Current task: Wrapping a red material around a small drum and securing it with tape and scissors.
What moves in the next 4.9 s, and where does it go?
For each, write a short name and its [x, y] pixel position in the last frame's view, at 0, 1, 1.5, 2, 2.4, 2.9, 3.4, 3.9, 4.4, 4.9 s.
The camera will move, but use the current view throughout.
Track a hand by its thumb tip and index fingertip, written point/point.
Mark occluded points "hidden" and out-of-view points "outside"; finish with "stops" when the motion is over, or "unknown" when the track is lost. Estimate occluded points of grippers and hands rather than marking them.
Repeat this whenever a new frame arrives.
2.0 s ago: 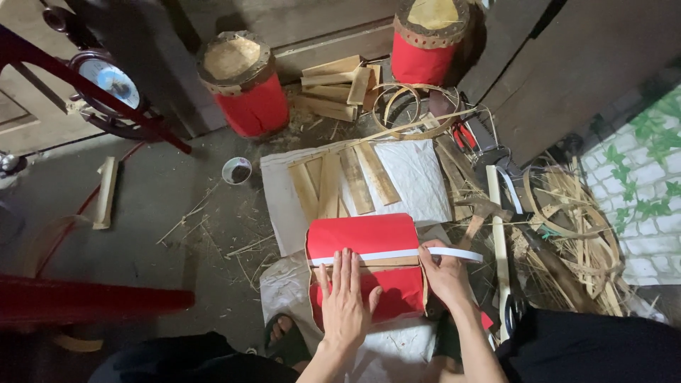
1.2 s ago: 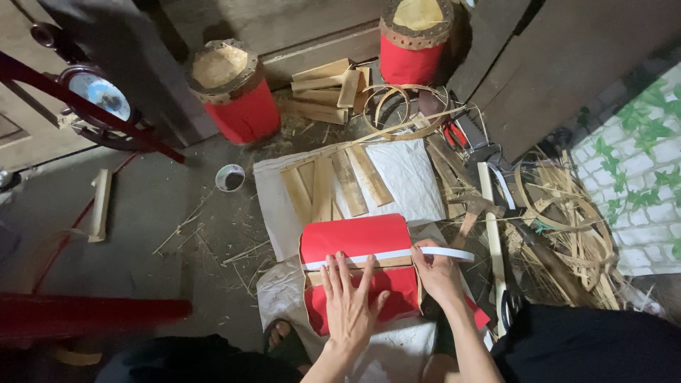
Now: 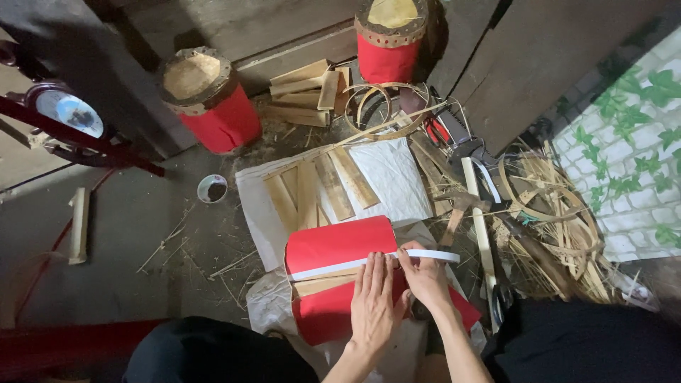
left hand: [408, 293]/[388, 256] [413, 296]/[392, 257] [413, 295]/[395, 258] [415, 297]/[393, 258] [416, 297]/[391, 257] [417, 299]/[390, 257] [409, 297]/[383, 258] [397, 299]/[370, 260] [401, 293]/[380, 256] [399, 297]/[378, 258]

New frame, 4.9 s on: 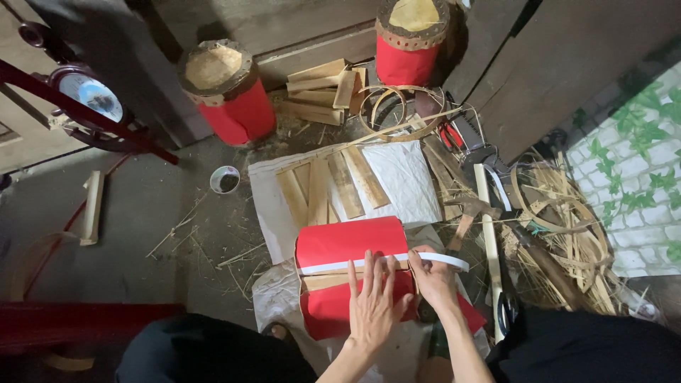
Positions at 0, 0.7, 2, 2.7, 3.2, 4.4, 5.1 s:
left hand: [410, 297]/[392, 256] [386, 294]/[366, 259] [356, 291]/[334, 261] [335, 293]/[309, 266] [333, 291]/[300, 266] [371, 293]/[368, 263] [403, 252]/[371, 214]

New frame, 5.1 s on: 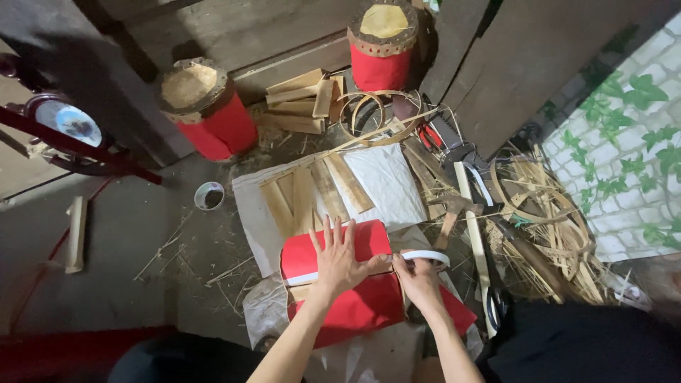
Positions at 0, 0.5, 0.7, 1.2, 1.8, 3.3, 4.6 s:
left hand: [384, 259]/[352, 222] [384, 259]/[346, 221] [384, 258]/[347, 220] [357, 265]/[320, 230] [314, 273]/[278, 246] [314, 284]/[316, 259] [388, 293]/[385, 257]

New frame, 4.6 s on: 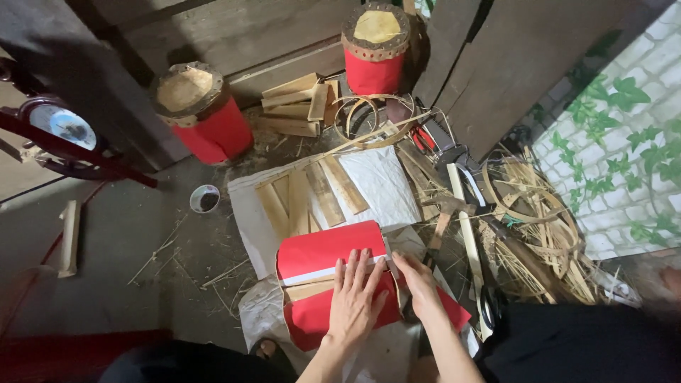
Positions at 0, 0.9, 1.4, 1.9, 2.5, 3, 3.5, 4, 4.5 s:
large scissors with dark handles: [486, 289] [486, 289] [489, 284] [487, 287] [497, 272] [422, 316] [416, 314] stops
left hand: [384, 293]/[381, 256] [393, 296]/[373, 255] [385, 292]/[360, 252] stops
right hand: [396, 258]/[391, 257] [450, 283]/[445, 277] [486, 285]/[488, 275] [491, 312]/[509, 314] [462, 293]/[460, 311] [447, 357]/[427, 375] [431, 353]/[430, 354] [433, 356]/[429, 367] [416, 361]/[425, 362]

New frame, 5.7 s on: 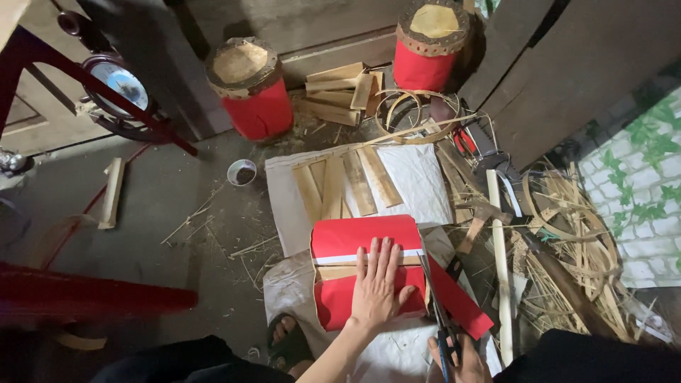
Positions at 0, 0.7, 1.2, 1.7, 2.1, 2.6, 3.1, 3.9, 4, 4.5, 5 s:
large scissors with dark handles: [436, 306] [433, 305] [431, 309] [431, 304] [429, 306] [430, 307] [432, 306] [441, 307] [445, 308] [456, 310] [467, 307]
right hand: [431, 351]/[448, 346] [433, 357]/[449, 342] [428, 351]/[444, 360] [423, 347]/[447, 355] [421, 347]/[449, 359] [421, 348]/[435, 360] [423, 348]/[440, 358] [448, 347]/[454, 362] [449, 346]/[461, 366] [456, 349]/[472, 355] [471, 346]/[492, 344]

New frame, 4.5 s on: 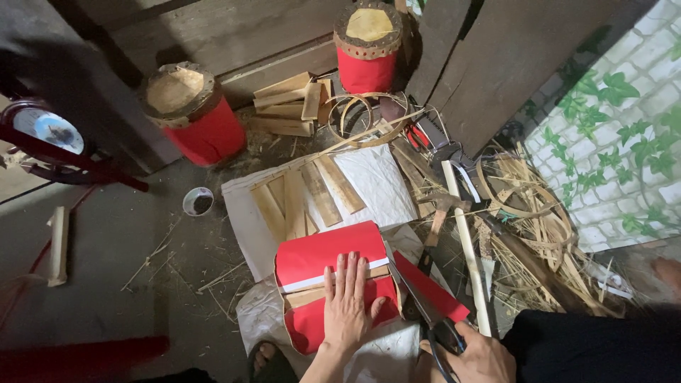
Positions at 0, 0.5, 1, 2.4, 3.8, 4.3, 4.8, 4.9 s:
large scissors with dark handles: [425, 306] [434, 302] [420, 305] [432, 304] [399, 307] [403, 308] [434, 308] [438, 301]
right hand: [428, 346]/[445, 348] [441, 340]/[462, 334] [440, 346]/[439, 340] [440, 340]/[461, 332] [400, 348]/[418, 346] [409, 348]/[421, 363] [440, 358]/[452, 339] [445, 335]/[474, 334]

